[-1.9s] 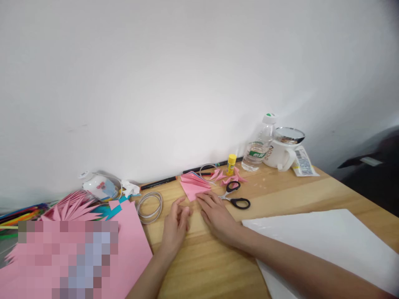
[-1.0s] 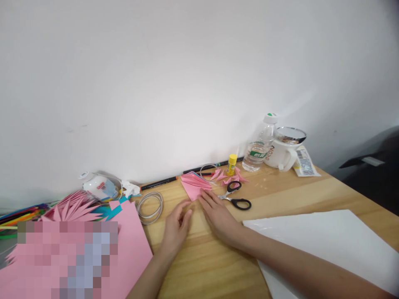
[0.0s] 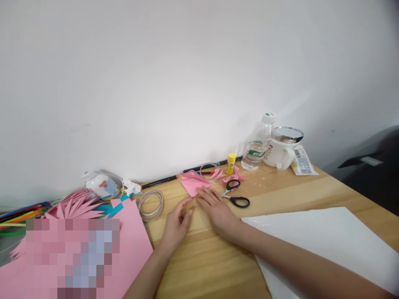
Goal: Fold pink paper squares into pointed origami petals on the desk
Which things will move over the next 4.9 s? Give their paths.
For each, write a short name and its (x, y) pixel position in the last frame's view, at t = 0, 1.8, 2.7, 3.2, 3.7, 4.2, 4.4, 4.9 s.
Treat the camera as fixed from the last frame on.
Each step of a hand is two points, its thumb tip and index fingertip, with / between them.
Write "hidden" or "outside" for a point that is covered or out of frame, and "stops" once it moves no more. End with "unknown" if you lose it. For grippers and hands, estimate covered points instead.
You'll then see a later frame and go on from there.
pink paper square: hidden (207, 188) (192, 205) (196, 210) (199, 206) (193, 205) (194, 205) (195, 202)
right hand: (210, 208)/(196, 200) (216, 188)/(218, 190) (201, 208)/(206, 186) (202, 212)/(200, 206) (202, 215)/(199, 203) (201, 216)/(198, 204) (200, 221)/(198, 205) (201, 213)/(198, 210)

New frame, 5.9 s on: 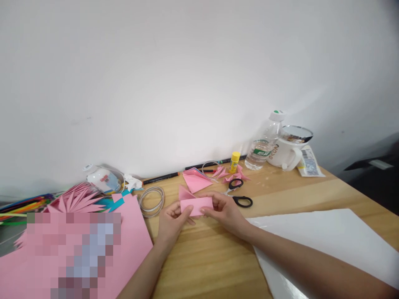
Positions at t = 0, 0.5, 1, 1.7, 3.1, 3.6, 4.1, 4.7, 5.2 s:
pink paper square: (196, 206) (199, 210) (200, 211) (200, 211) (200, 210) (201, 210) (201, 212) stops
left hand: (195, 207)/(196, 204) (196, 208)/(198, 212) (196, 208)/(199, 210) (195, 206)/(200, 210) (193, 204)/(199, 207) (193, 205)/(199, 206) (197, 209)/(199, 207) (199, 212)/(201, 218) (200, 213)/(205, 214)
right hand: (201, 212)/(198, 199) (202, 213)/(199, 202) (200, 212)/(199, 208) (200, 212)/(200, 209) (202, 206)/(205, 208) (203, 204)/(207, 208) (204, 204)/(207, 209) (202, 206)/(207, 210) (202, 207)/(205, 208)

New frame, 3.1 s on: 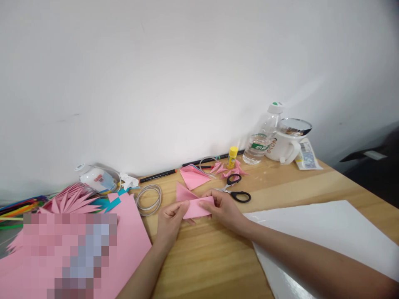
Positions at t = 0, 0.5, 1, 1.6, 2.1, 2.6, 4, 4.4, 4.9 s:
left hand: (190, 203)/(196, 204) (191, 203)/(197, 204) (195, 207)/(197, 205) (197, 210)/(199, 216) (197, 211)/(203, 212) (194, 207)/(199, 208) (192, 207)/(196, 211) (195, 207)/(197, 218) (192, 207)/(196, 208)
right hand: (199, 204)/(203, 206) (201, 201)/(204, 205) (201, 202)/(205, 206) (199, 204)/(205, 207) (200, 205)/(203, 205) (198, 210)/(199, 209) (203, 197)/(206, 204) (202, 194)/(209, 204) (197, 209)/(205, 217)

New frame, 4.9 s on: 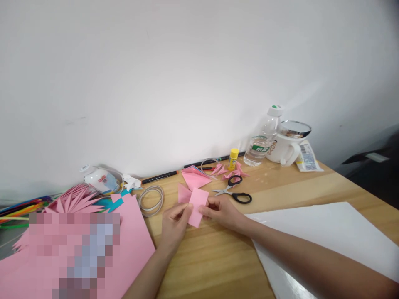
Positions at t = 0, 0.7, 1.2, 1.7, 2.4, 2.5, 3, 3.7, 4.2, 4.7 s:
pink paper square: (197, 207) (195, 205) (196, 205) (196, 204) (191, 201) (190, 201) (195, 214) (186, 207) (196, 212) (201, 199)
left hand: (194, 207)/(198, 208) (191, 206)/(196, 206) (192, 207)/(197, 207) (192, 206)/(195, 213) (190, 204)/(193, 211) (192, 205)/(194, 215) (197, 208)/(198, 213) (187, 202)/(185, 205) (191, 207)/(193, 207) (184, 202)/(184, 197)
right hand: (199, 209)/(207, 217) (197, 210)/(206, 222) (197, 213)/(207, 222) (195, 217)/(203, 227) (198, 211)/(201, 213) (200, 205)/(202, 208) (202, 209)/(203, 213) (205, 199)/(206, 204) (201, 207)/(201, 210) (208, 194)/(209, 196)

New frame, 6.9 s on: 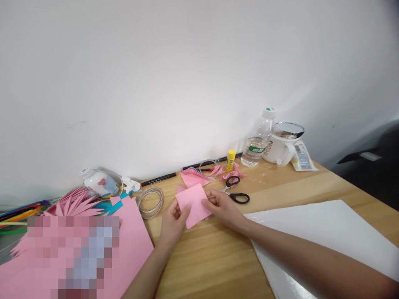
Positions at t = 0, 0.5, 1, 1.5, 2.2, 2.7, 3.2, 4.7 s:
pink paper square: (194, 205) (200, 207) (200, 207) (199, 219) (200, 218) (201, 220) (198, 219) (197, 216)
left hand: (192, 204)/(191, 195) (189, 209)/(197, 203) (189, 207)/(196, 202) (199, 211)/(200, 206) (199, 212)/(200, 204) (201, 211)/(201, 206) (199, 211)/(201, 208) (200, 213)/(198, 209)
right hand: (200, 202)/(203, 204) (206, 191)/(205, 197) (203, 200)/(200, 189) (200, 206)/(200, 201) (200, 205)/(198, 199) (201, 207)/(201, 203) (200, 203)/(200, 203) (199, 208)/(196, 204)

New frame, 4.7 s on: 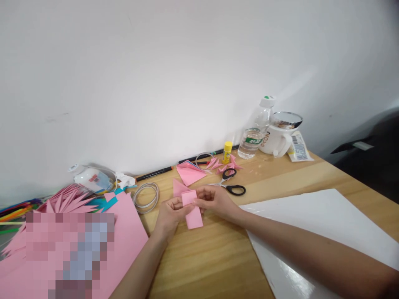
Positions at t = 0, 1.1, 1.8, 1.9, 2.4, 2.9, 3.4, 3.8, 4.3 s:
pink paper square: (192, 210) (193, 207) (193, 206) (193, 206) (193, 207) (193, 211) (193, 212) (197, 227) (196, 230)
left hand: (195, 207)/(194, 203) (198, 214)/(198, 203) (195, 205)/(198, 206) (195, 205)/(197, 208) (193, 203)/(199, 207) (194, 208)/(200, 208) (194, 207)/(198, 215) (203, 218)/(186, 227) (202, 221)/(185, 229)
right hand: (194, 202)/(191, 198) (194, 202)/(197, 202) (194, 200)/(199, 200) (194, 200)/(199, 201) (194, 199)/(201, 202) (195, 204)/(197, 200) (195, 202)/(197, 199) (196, 215)/(193, 209) (198, 215)/(193, 214)

